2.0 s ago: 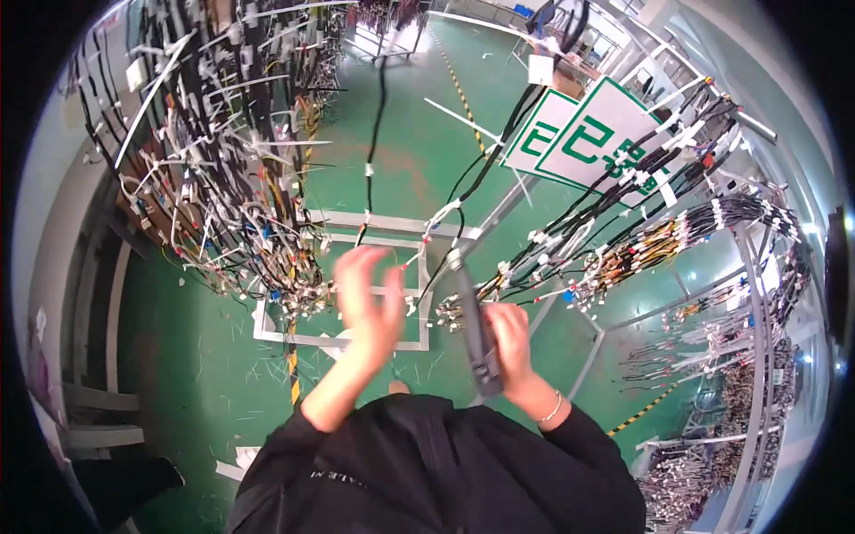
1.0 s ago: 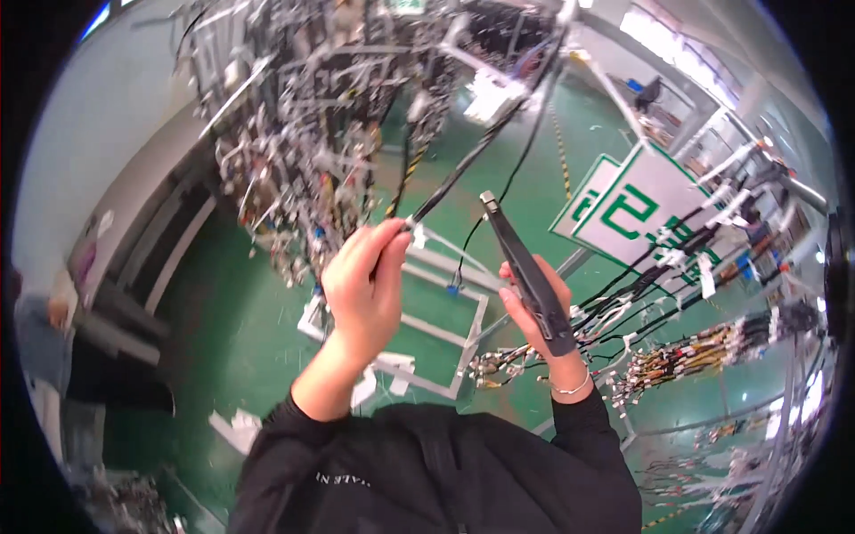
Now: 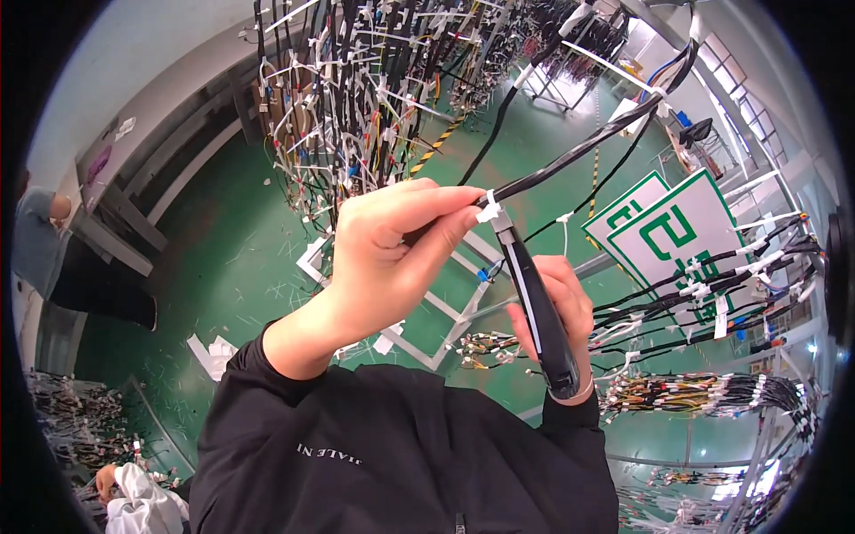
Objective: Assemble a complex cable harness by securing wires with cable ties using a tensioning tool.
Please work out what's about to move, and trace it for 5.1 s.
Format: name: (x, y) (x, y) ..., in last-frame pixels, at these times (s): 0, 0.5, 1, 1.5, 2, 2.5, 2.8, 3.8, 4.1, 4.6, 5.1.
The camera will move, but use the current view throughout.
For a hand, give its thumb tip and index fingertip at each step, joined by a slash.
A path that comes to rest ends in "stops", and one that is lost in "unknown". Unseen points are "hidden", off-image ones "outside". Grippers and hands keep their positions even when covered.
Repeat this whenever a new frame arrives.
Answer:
black and red cable tie gun: (538, 307) (540, 315) (554, 311) (645, 271) (629, 205) (632, 278) (634, 153) (619, 164) (601, 207) (669, 266) (745, 190)
black wire harness with white ties: (561, 160) (568, 156) (578, 153) (606, 121) (625, 72) (615, 34) (609, 29) (596, 35) (600, 39) (591, 70) (605, 56)
left hand: (467, 213)/(476, 196) (475, 214)/(484, 192) (483, 211)/(489, 191) (572, 175)/(563, 126) (565, 47)/(594, 8) outside outside (580, 10)/outside (564, 22)/outside (605, 95)/(601, 60) (639, 45)/(653, 50)
right hand: (512, 301)/(529, 273) (506, 311)/(531, 287) (518, 315)/(541, 288) (603, 267)/(626, 244) (585, 188)/(600, 165) (589, 249)/(607, 245) (593, 155)/(609, 133) (566, 166)/(587, 152) (576, 197)/(601, 196) (638, 258)/(665, 227) (714, 181)/(712, 157)

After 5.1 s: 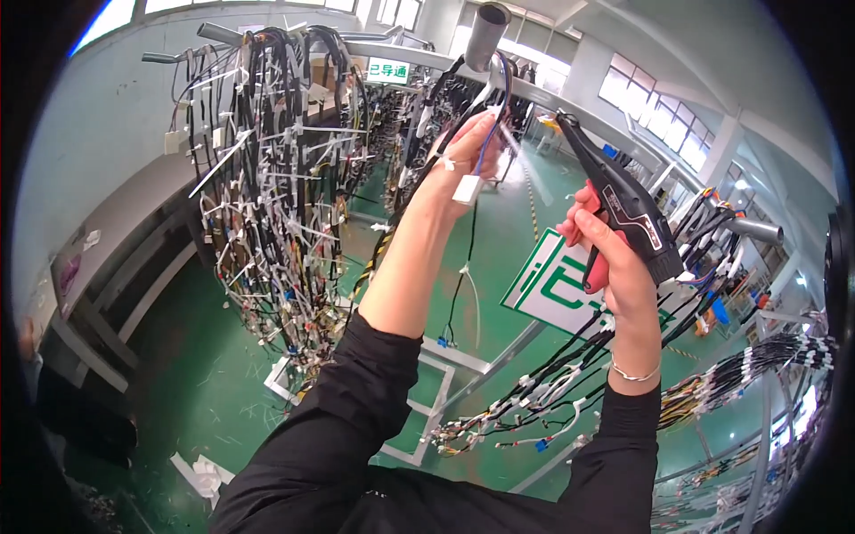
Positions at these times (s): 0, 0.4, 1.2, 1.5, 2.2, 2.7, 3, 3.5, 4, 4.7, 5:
black and red cable tie gun: (624, 207) (585, 196) (554, 220) (550, 220) (542, 220) (543, 219) (545, 225) (488, 339) (487, 362) (475, 378) (482, 374)
black wire harness with white ties: (468, 140) (437, 143) (441, 145) (440, 145) (445, 149) (442, 146) (442, 145) (430, 264) (425, 275) (439, 279) (448, 268)
left hand: (488, 118)/(507, 115) (463, 116)/(460, 104) (472, 121)/(469, 108) (473, 123)/(471, 109) (472, 133)/(481, 110) (472, 124)/(474, 106) (473, 129)/(475, 112) (418, 295)/(424, 286) (413, 296)/(423, 288) (420, 316)/(430, 297) (428, 315)/(437, 295)
right hand: (586, 216)/(581, 193) (536, 213)/(538, 189) (505, 236)/(511, 207) (505, 233)/(507, 205) (499, 235)/(511, 218) (503, 226)/(515, 212) (503, 232)/(522, 232) (494, 340)/(492, 317) (472, 363)/(478, 339) (460, 377)/(468, 354) (461, 374)/(481, 356)

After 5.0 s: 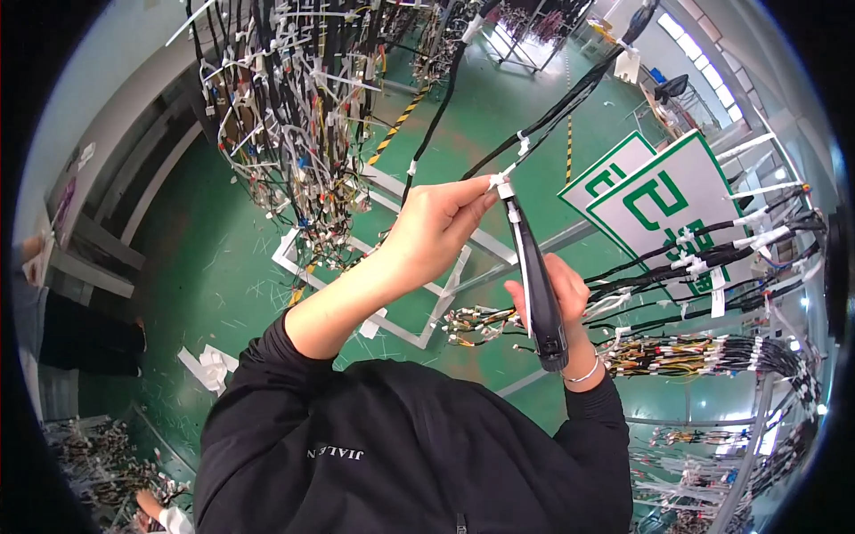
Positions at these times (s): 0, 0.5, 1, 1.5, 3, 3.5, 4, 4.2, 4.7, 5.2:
black and red cable tie gun: (537, 287) (600, 292) (174, 157) (167, 163) (317, 50) (249, 63) (240, 87) outside hidden (789, 113)
black wire harness with white ties: (521, 154) (601, 59) (146, 43) (160, 61) hidden hidden hidden hidden hidden hidden
black wire harness with white ties: hidden hidden hidden hidden (81, 249) (86, 236) (93, 221) (67, 103) hidden outside
right hand: (512, 282)/(540, 266) (559, 266)/(615, 241) (146, 219)/(145, 166) (152, 187)/(151, 151) (266, 78)/(259, 53) (201, 93)/(192, 68) (202, 127)/(187, 97) (229, 4)/outside unknown

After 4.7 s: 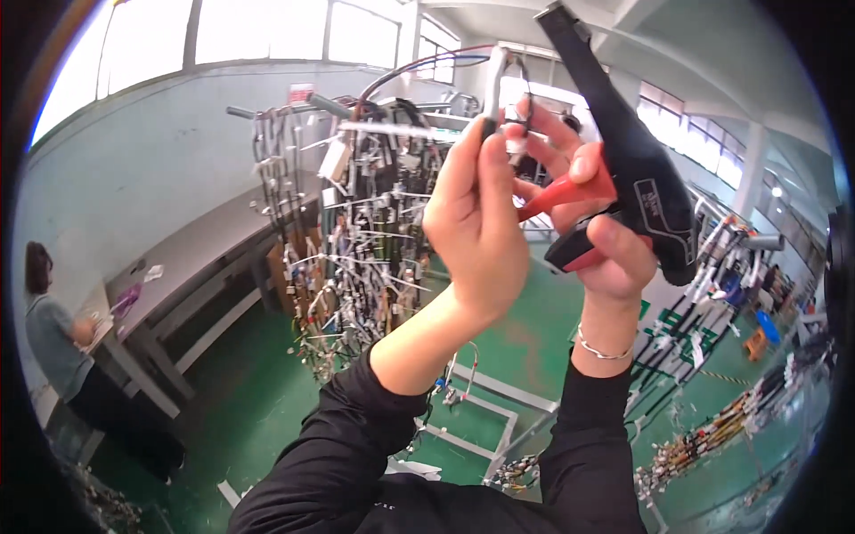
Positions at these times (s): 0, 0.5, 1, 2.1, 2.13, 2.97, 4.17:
black and red cable tie gun: (631, 160) (646, 201) (666, 267) (643, 260) (642, 258) (623, 251) (573, 401)
black wire harness with white ties: (501, 147) (549, 202) (554, 257) (545, 234) (545, 232) (548, 234) (516, 316)
left hand: (490, 145)/(488, 115) (589, 173)/(572, 143) (535, 225)/(540, 215) (548, 210)/(553, 202) (546, 213)/(552, 205) (530, 196)/(534, 221) (472, 342)/(472, 319)
right hand: (604, 230)/(576, 164) (646, 245)/(620, 205) (654, 298)/(638, 269) (616, 291)/(611, 253) (616, 292)/(611, 254) (597, 289)/(598, 247) (555, 400)/(567, 377)

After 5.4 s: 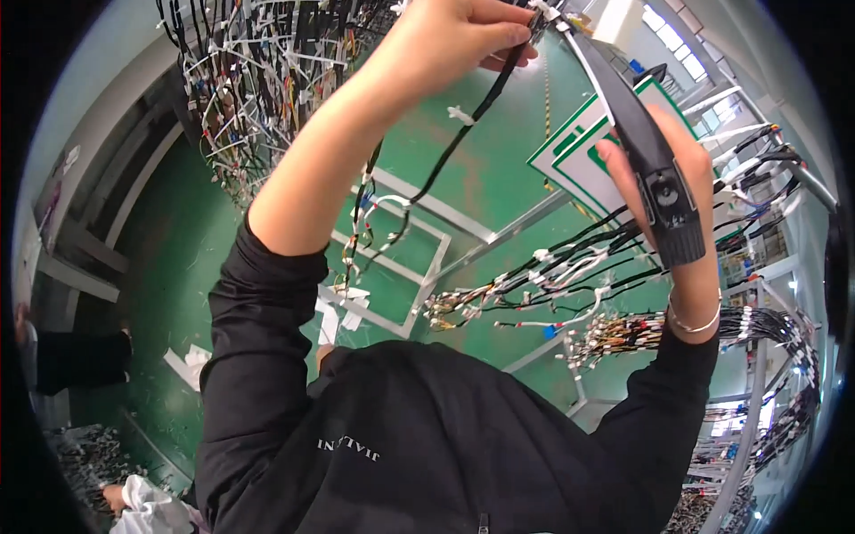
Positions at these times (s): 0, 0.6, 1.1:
black and red cable tie gun: (644, 147) (647, 124) (626, 208)
black wire harness with white ties: (488, 100) (482, 113) (414, 174)
left hand: (528, 30)/(529, 22) (524, 29)/(528, 20) (441, 148)/(445, 108)
right hand: (606, 144)/(624, 121) (607, 135)/(622, 119) (580, 207)/(594, 181)

